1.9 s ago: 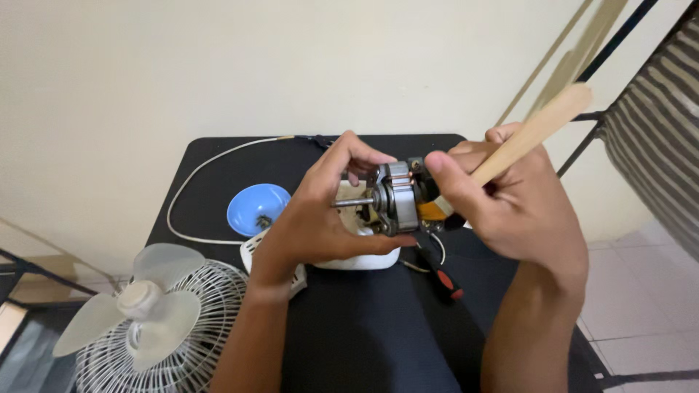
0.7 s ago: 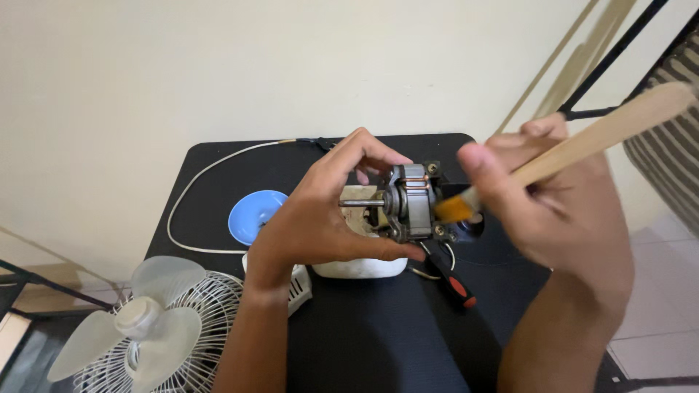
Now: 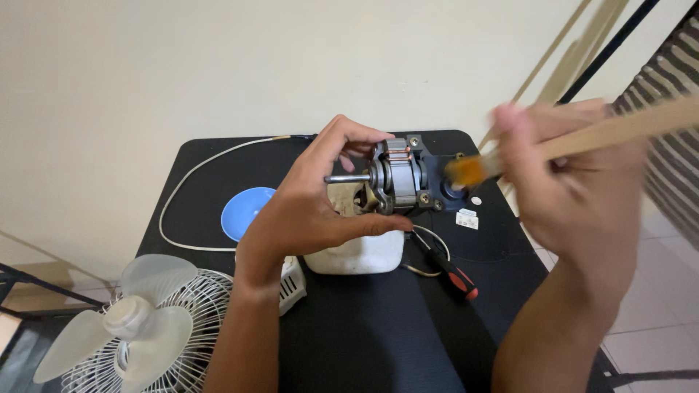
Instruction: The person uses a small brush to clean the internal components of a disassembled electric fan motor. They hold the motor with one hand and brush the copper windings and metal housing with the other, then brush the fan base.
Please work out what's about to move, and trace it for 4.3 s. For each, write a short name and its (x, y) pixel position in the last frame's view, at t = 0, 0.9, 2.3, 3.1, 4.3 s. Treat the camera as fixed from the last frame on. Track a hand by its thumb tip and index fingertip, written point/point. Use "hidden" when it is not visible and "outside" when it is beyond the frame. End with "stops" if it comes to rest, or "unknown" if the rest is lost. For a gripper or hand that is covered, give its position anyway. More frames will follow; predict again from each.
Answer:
small wooden-handled brush: (579, 140) (566, 105) (525, 114) (432, 183) (416, 182)
white fan stand with exposed motor: (380, 199) (382, 193) (379, 178) (314, 149) (375, 173)
left hand: (405, 234)/(388, 141) (402, 218)/(386, 132) (389, 183)/(400, 198) (312, 132)/(346, 145) (393, 184)/(394, 182)
right hand: (507, 114)/(496, 161) (499, 92)/(498, 132) (453, 104)/(463, 114) (394, 201)/(394, 197) (397, 203)/(406, 199)

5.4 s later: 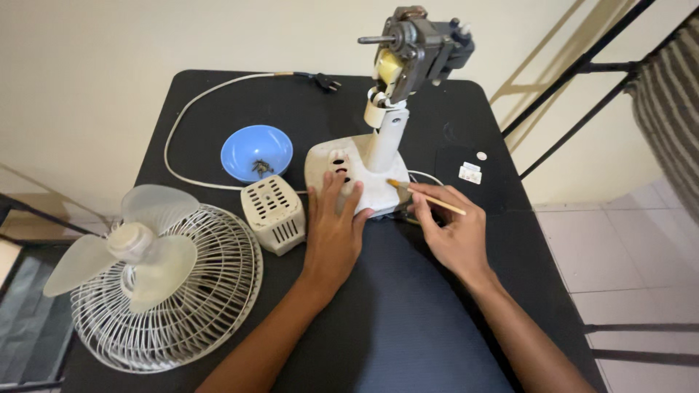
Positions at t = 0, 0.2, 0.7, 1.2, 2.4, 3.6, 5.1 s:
small wooden-handled brush: (427, 198) (411, 206) (430, 198) (432, 195) (413, 222) (420, 212) (428, 207)
left hand: (369, 212)/(358, 184) (369, 214)/(362, 191) (368, 216)/(361, 194) (364, 218)/(364, 199) (363, 225)/(363, 204) stops
right hand: (415, 195)/(410, 182) (400, 203)/(391, 195) (425, 192)/(414, 198) (430, 192)/(414, 192) (395, 207)/(398, 205) (406, 212)/(400, 217) (415, 199)/(407, 200)

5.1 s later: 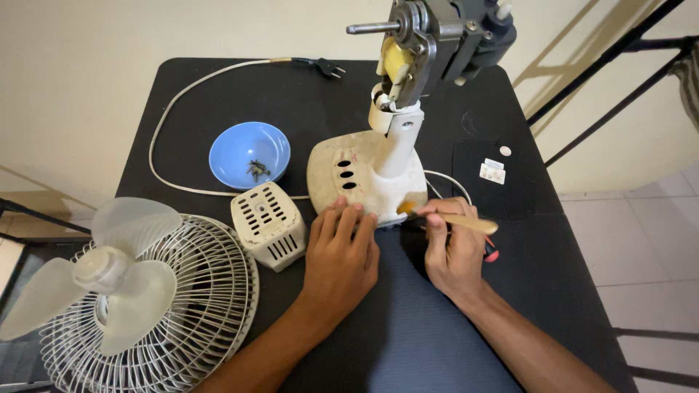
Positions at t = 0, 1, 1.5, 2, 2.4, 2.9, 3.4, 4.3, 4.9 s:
small wooden-handled brush: (446, 218) (447, 211) (445, 210) (440, 207) (442, 198) (442, 199) (430, 210) (416, 214) (359, 156)
white fan stand with exposed motor: (404, 126) (401, 122) (402, 122) (401, 120) (398, 120) (400, 121) (399, 123) (402, 113) (411, 108)
left hand: (369, 239)/(371, 215) (371, 236)/(368, 212) (368, 244)/(378, 200) (368, 244)/(378, 200) (369, 241)/(376, 201) (371, 242)/(377, 202) (368, 244)/(376, 201) (371, 240)/(367, 198) (370, 244)/(372, 202)
right hand: (430, 209)/(421, 209) (432, 203)/(421, 206) (433, 204)/(418, 203) (425, 203)/(412, 197) (428, 198)/(417, 185) (438, 199)/(420, 181) (417, 201)/(412, 182) (417, 220)/(406, 203) (359, 154)/(358, 154)

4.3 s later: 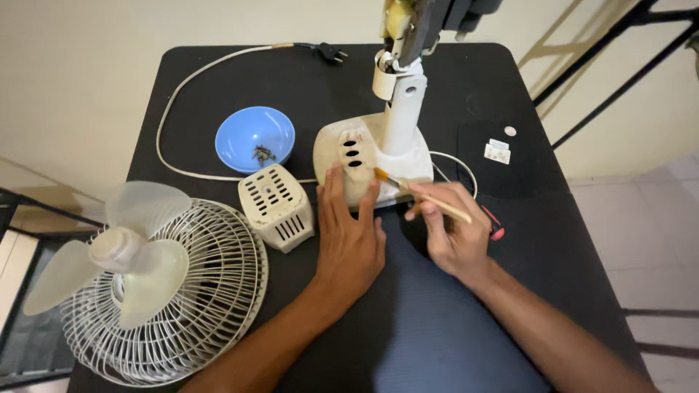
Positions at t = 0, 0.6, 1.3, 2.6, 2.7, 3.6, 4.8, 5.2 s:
small wooden-handled brush: (423, 195) (365, 136) (349, 126) (349, 123) (352, 119) (358, 131) (366, 150) outside
right hand: (423, 201)/(412, 185) (365, 135)/(364, 135) (342, 125)/(337, 123) (347, 114)/(350, 121) (352, 116)/(355, 121) (364, 114)/(359, 117) (361, 130)/(356, 150) outside

